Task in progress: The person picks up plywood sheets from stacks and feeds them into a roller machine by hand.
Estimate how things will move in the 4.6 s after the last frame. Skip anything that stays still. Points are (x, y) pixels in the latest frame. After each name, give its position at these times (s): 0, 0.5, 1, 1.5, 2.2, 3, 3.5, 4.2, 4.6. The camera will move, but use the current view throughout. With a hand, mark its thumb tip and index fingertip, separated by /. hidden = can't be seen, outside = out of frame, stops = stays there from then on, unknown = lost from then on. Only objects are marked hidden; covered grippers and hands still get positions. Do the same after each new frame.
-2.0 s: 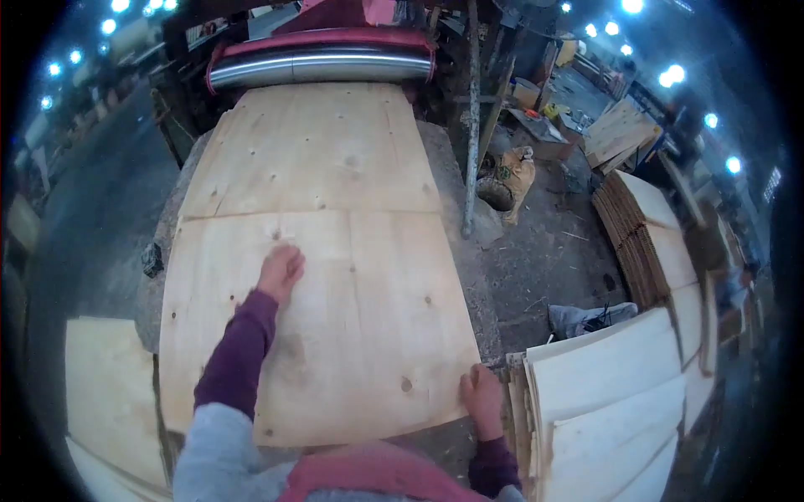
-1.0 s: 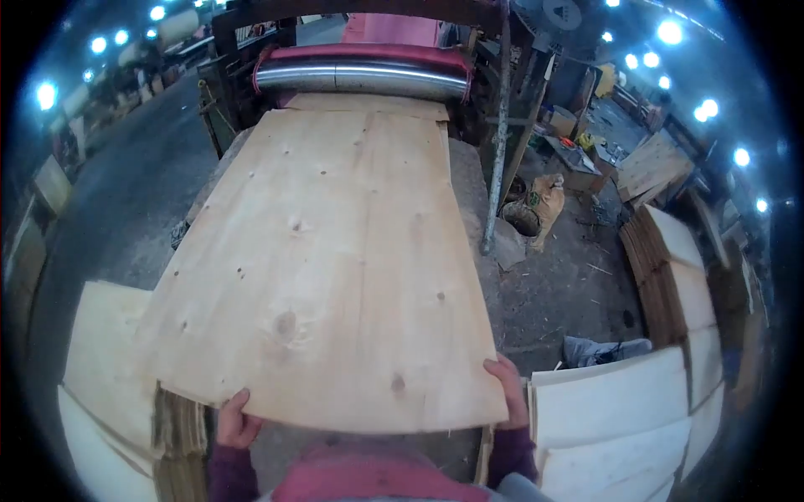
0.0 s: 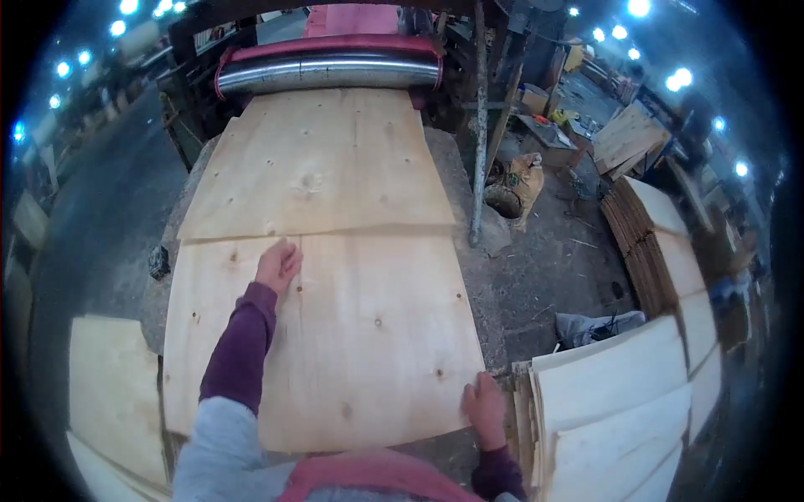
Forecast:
tan plywood sheet with small knots: (324, 157) (562, 181) (562, 181) hidden hidden hidden hidden hidden hidden
tan plywood sheet with small knots: (327, 336) (382, 291) (397, 268) (416, 239) (342, 163) (348, 120) (348, 120) hidden hidden
plywood sheet with large dark oval knot: hidden hidden hidden (398, 402) (398, 402) (336, 300) (319, 266) (316, 167) (325, 139)
pale plywood sheet with knots and streaks: hidden hidden hidden hidden hidden hidden hidden (328, 347) (329, 308)
left hand: (286, 248)/(287, 251) (287, 435)/(280, 416) unknown
right hand: (472, 387)/(482, 374) (498, 334)/(480, 325) unknown

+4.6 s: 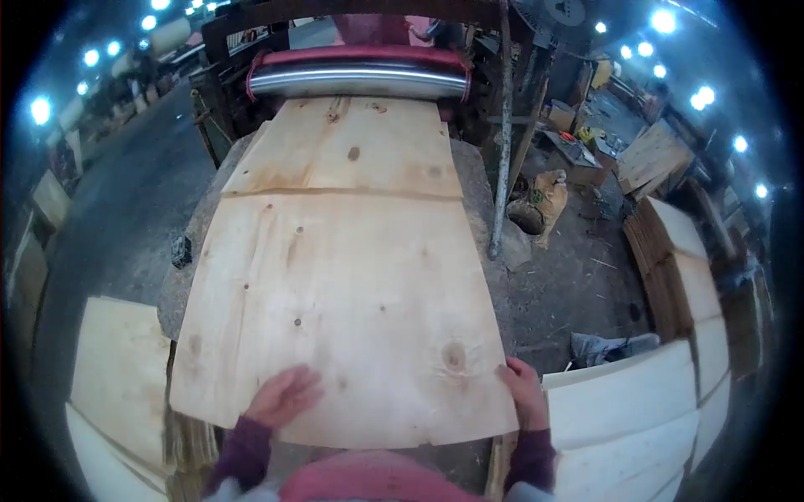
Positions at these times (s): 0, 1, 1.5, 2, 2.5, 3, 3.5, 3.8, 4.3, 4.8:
pale plywood sheet with knots and streaks: (345, 307) (353, 271) (353, 194) (355, 118) (355, 118) (355, 118) hidden hidden hidden hidden
plywood sheet with split edge: hidden hidden (340, 358) (338, 313) (350, 287) (341, 267) (338, 195) (342, 163) (354, 133) (354, 133)
tan plywood sheet with scattered knots: hidden hidden hidden hidden hidden hidden (337, 372) (337, 372) (332, 301) (334, 275)
left hand: (290, 373)/(306, 370) (256, 415)/(253, 391) (278, 256)/(283, 252) (304, 321)/(312, 319) (235, 416)/(252, 397) (241, 426)/(246, 405) (264, 275)/(270, 269) (294, 230)/(298, 231) (273, 417)/(298, 416) (242, 409)/(253, 396)
right hand: (497, 370)/(493, 363) (522, 337)/(495, 331) (468, 394)/(479, 379) (494, 385)/(500, 374) (520, 346)/(503, 331) (520, 363)/(497, 349) (461, 374)/(468, 360) (469, 395)/(482, 382) (483, 353)/(474, 348) (490, 363)/(476, 356)

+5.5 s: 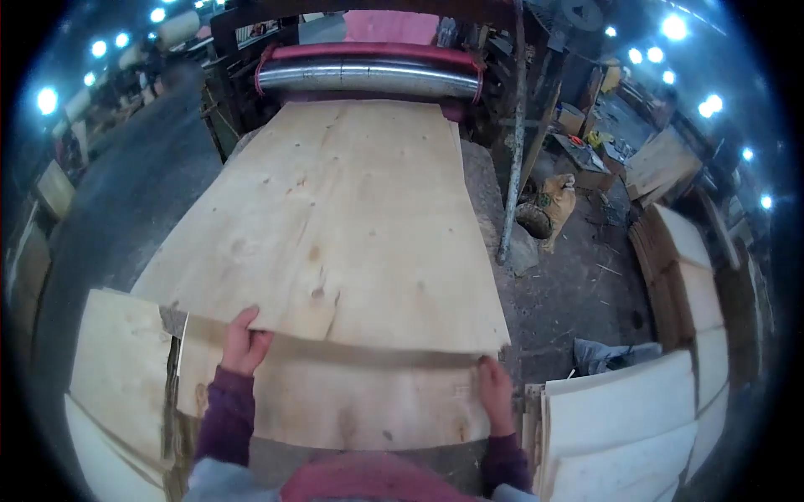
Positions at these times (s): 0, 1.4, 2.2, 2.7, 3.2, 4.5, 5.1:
tan plywood sheet with scattered knots: (345, 213) (368, 120) hidden hidden hidden hidden hidden
tan plywood sheet with ring knots: (337, 395) (349, 287) (347, 202) (356, 162) (356, 162) hidden hidden
tan plywood sheet with ring knots: hidden hidden (341, 382) (341, 382) (359, 303) (355, 182) (350, 158)
whitish plywood sheet with grey stains: hidden hidden hidden hidden hidden (340, 346) (338, 302)
left hand: (253, 308)/(261, 299) (244, 414)/(253, 399) (256, 278)/(262, 273) (305, 286)/(308, 287) (270, 439)/(298, 436) (295, 251)/(299, 249) (283, 397)/(294, 395)
right hand: (482, 367)/(482, 363) (492, 377)/(481, 363) (468, 388)/(476, 373) (487, 395)/(495, 385) (531, 354)/(515, 335) (471, 400)/(481, 388) (481, 376)/(487, 372)

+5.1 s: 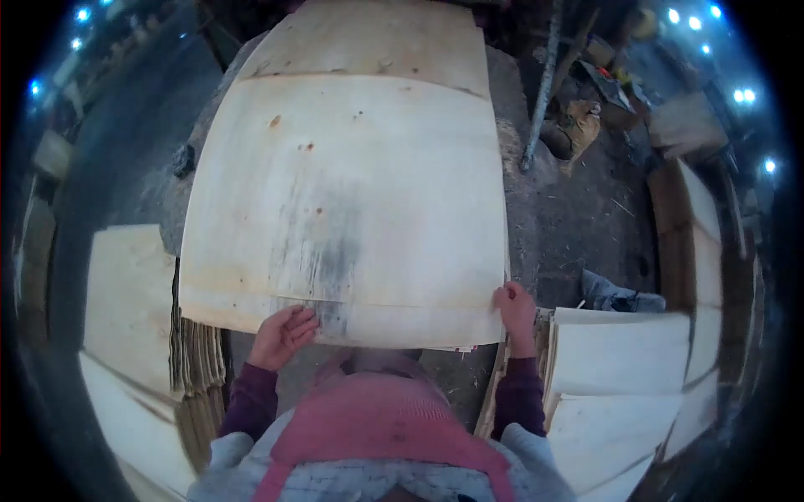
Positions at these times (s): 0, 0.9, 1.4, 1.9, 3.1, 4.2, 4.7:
whitish plywood sheet with grey stains: (349, 201) (366, 153) (356, 155) (346, 155) (353, 146) stops
left hand: (287, 309)/(300, 307) (290, 313)/(305, 304) (292, 303)/(310, 301) (262, 317)/(287, 306) (269, 322)/(281, 321) (130, 499)/(159, 477) (102, 432)/(135, 421)
right hand: (500, 291)/(505, 288) (526, 314)/(517, 309) (493, 314)/(499, 324) (481, 273)/(504, 263) stops

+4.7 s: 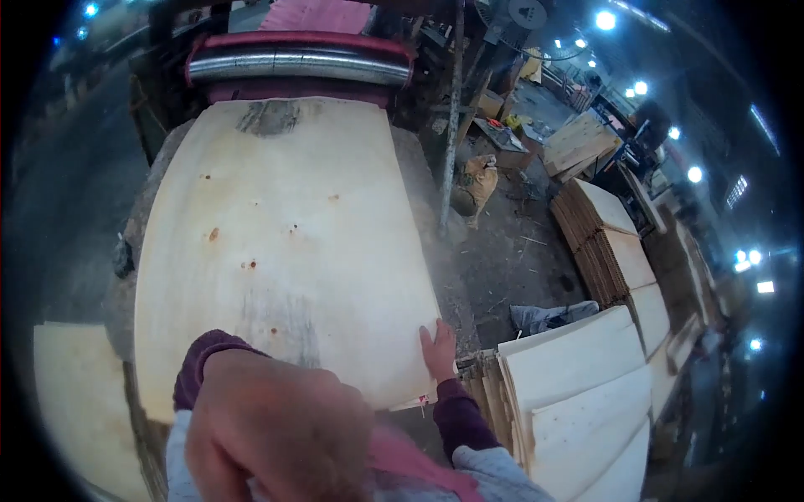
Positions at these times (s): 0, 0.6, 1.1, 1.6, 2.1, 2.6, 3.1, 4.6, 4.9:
left hand: outside (180, 400)/(200, 408) (119, 329)/(136, 334) (151, 330)/(141, 334) (150, 331)/(143, 336) (155, 340)/(149, 337) (191, 356)/(179, 353) (240, 348)/(215, 357) (246, 348)/(220, 359)
right hand: (424, 331)/(440, 322) (425, 332)/(440, 321) (423, 339)/(436, 328) (422, 340)/(436, 329) (426, 337)/(440, 327) (424, 341)/(439, 329) (428, 348)/(439, 330) (435, 350)/(442, 331) (436, 350)/(444, 332)

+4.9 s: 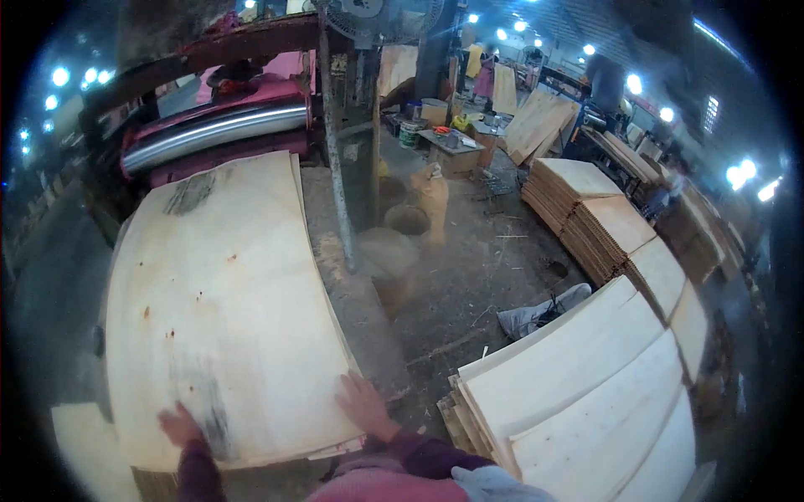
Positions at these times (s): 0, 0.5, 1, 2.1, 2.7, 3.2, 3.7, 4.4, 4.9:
right hand: (339, 396)/(346, 376) (343, 378)/(346, 366) (338, 395)/(339, 390) stops

